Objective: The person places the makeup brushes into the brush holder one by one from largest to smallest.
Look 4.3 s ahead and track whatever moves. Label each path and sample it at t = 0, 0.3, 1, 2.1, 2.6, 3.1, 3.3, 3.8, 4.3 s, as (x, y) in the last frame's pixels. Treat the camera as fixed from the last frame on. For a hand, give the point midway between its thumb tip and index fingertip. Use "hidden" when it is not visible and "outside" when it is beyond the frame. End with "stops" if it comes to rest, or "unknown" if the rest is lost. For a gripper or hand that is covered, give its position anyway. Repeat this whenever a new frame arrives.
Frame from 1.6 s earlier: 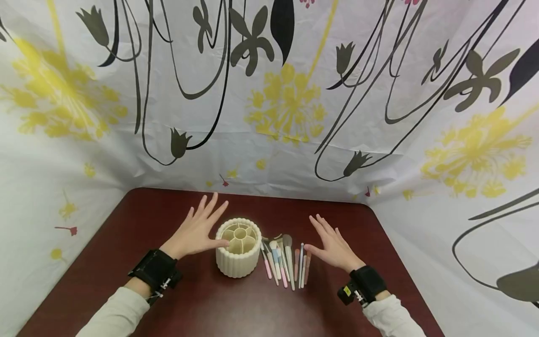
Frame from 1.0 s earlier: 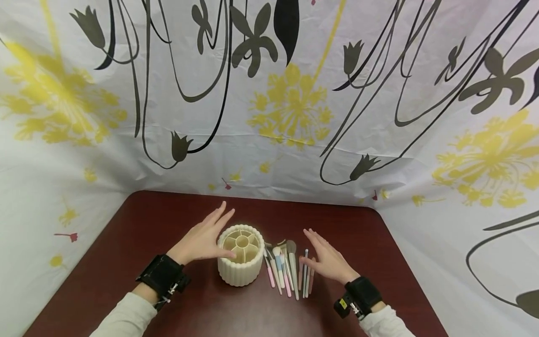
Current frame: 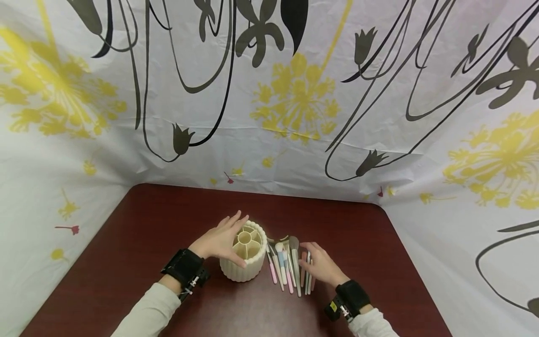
large white-handled powder brush: (296, 264) (296, 264) (296, 264) (295, 256) (296, 250) (297, 239) (297, 233) (291, 222) (283, 218)
right hand: (303, 254) (301, 256) (298, 257) (298, 261) (300, 246) (299, 236) (300, 232) (295, 222) (287, 218)

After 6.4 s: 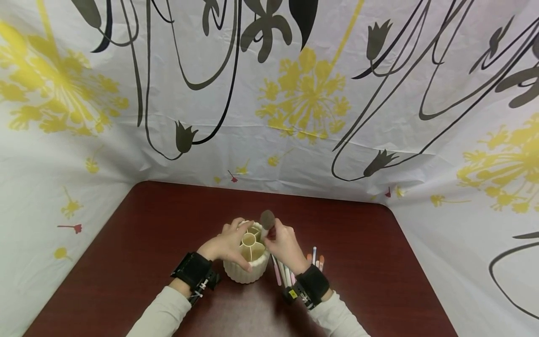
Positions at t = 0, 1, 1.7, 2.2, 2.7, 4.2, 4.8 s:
gold fan-shaped makeup brush: (296, 261) (296, 261) (296, 261) (296, 261) (294, 245) (298, 252) (297, 247)
right hand: (268, 234) (276, 232) (289, 240) (292, 249) (292, 251) (301, 258) (300, 252)

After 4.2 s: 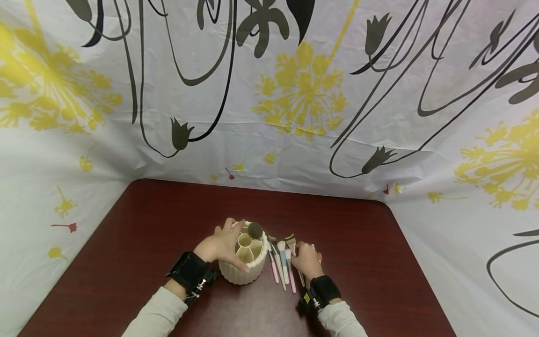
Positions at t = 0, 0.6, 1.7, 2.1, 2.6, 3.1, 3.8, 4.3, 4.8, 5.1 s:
gold fan-shaped makeup brush: (294, 252) (293, 247) (280, 232) (279, 232) (277, 231) (274, 232) (271, 235) (269, 238) (268, 238) (266, 240)
right hand: (298, 256) (297, 249) (284, 234) (283, 233) (281, 232) (278, 232) (277, 235) (274, 238) (272, 241) (269, 242)

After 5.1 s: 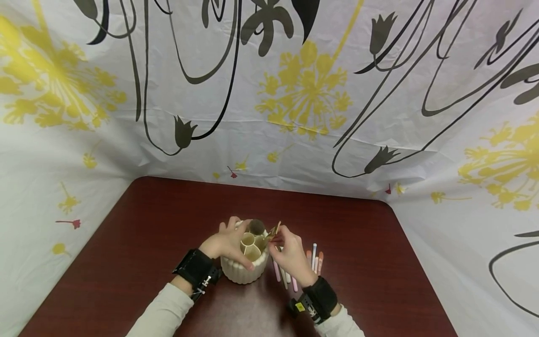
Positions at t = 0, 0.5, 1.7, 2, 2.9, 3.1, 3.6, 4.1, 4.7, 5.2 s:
flat brush with pale pink handle: (282, 268) (282, 268) (282, 268) (282, 268) (280, 260) (279, 258) (279, 257) (278, 256) (283, 251) (285, 249)
left hand: (256, 245) (256, 245) (254, 245) (251, 247) (246, 249) (245, 249) (248, 248) stops
right hand: (272, 241) (270, 242) (280, 247) (281, 255) (282, 259) (282, 262) (281, 261) (281, 258) (285, 248) (288, 247)

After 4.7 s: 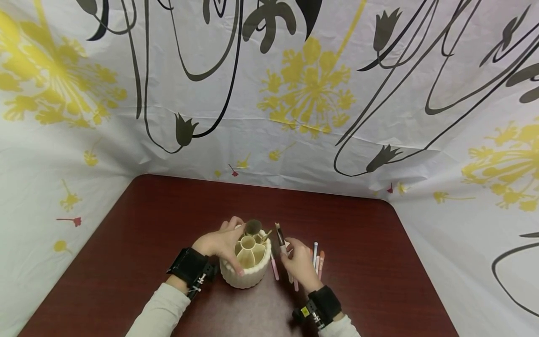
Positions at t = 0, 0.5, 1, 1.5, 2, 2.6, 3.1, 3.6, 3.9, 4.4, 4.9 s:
flat brush with pale pink handle: (284, 250) (286, 249) (292, 246) (292, 242) (293, 241) (292, 239) (288, 239) (282, 241) (280, 243) (276, 243) (272, 244)
right hand: (286, 247) (289, 246) (295, 245) (296, 242) (297, 242) (296, 241) (291, 242) (286, 243) (282, 247) (275, 248) (271, 249)

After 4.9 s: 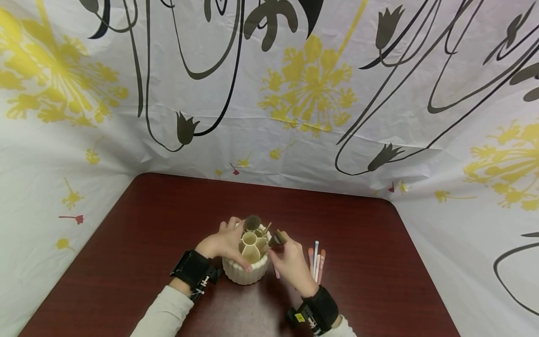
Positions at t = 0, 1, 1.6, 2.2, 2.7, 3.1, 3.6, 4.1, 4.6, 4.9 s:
blue brush with white bristles: (291, 266) (291, 266) (291, 266) (290, 250) (289, 255) (289, 255) (286, 254) (289, 249) (288, 240) (289, 236)
left hand: (254, 246) (253, 244) (250, 249) (244, 250) (242, 252) (242, 254) (247, 256) (248, 252) (248, 249) (251, 249)
right hand: (272, 247) (283, 248) (281, 258) (285, 259) (290, 260) (292, 259) (293, 258) (292, 247) (292, 240) (291, 241)

